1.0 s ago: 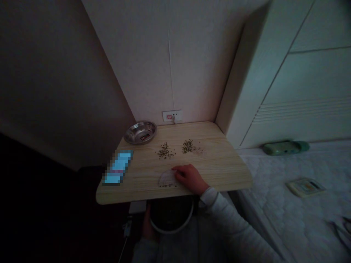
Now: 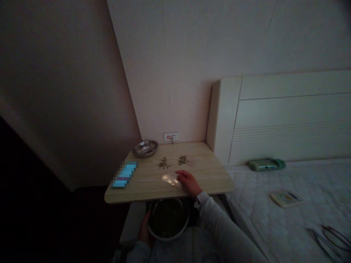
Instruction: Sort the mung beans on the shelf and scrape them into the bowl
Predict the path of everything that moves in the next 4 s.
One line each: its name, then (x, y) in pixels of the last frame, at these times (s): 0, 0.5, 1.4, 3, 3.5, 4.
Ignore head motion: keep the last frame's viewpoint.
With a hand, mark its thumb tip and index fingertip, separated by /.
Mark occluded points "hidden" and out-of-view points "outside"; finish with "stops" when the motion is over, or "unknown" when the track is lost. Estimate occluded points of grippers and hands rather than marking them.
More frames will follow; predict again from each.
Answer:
clear plastic protractor: (171, 179) (172, 174) (188, 169) (194, 164) stops
steel bowl of mung beans: (168, 217) (168, 218) (168, 218) (174, 235) (184, 250) (183, 249)
left hand: (154, 210)/(157, 204) (155, 211)/(158, 204) (154, 212)/(158, 207) (138, 199)/(139, 202) (141, 204)/(145, 201) (158, 221)/(159, 223)
right hand: (178, 176)/(175, 174) (175, 176)/(174, 170) (193, 171)/(190, 170) (200, 168)/(197, 167) unknown

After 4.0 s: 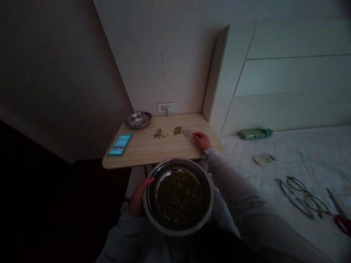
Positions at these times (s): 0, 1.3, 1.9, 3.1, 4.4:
steel bowl of mung beans: (178, 197) (167, 179) (168, 179) hidden (168, 176)

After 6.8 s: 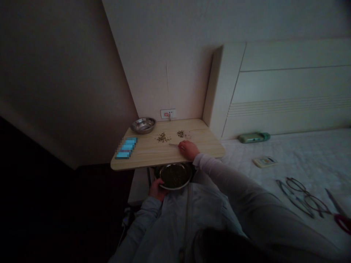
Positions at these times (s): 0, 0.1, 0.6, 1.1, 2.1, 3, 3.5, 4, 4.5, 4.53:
clear plastic protractor: (174, 145) (173, 147) (171, 153) (183, 135) (182, 142) (183, 146) stops
right hand: (180, 148)/(179, 148) (180, 150)/(178, 150) (177, 157)/(176, 156) (187, 140)/(187, 139) (187, 143)/(187, 143) stops

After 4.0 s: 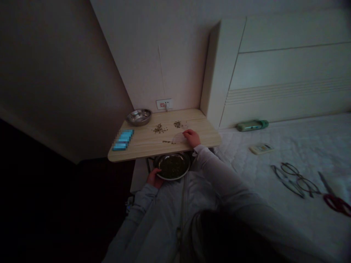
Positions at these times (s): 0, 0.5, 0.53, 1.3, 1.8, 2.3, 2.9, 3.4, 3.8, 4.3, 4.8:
clear plastic protractor: (178, 138) (178, 138) (178, 138) (176, 138) (175, 138) (175, 140) (174, 141) (174, 141) (174, 142) stops
right hand: (184, 134)/(182, 135) (184, 134)/(182, 135) (184, 134)/(182, 135) (182, 136)/(181, 137) (182, 137)/(180, 136) (181, 137)/(179, 137) (181, 139)/(179, 138) (181, 139)/(178, 139) stops

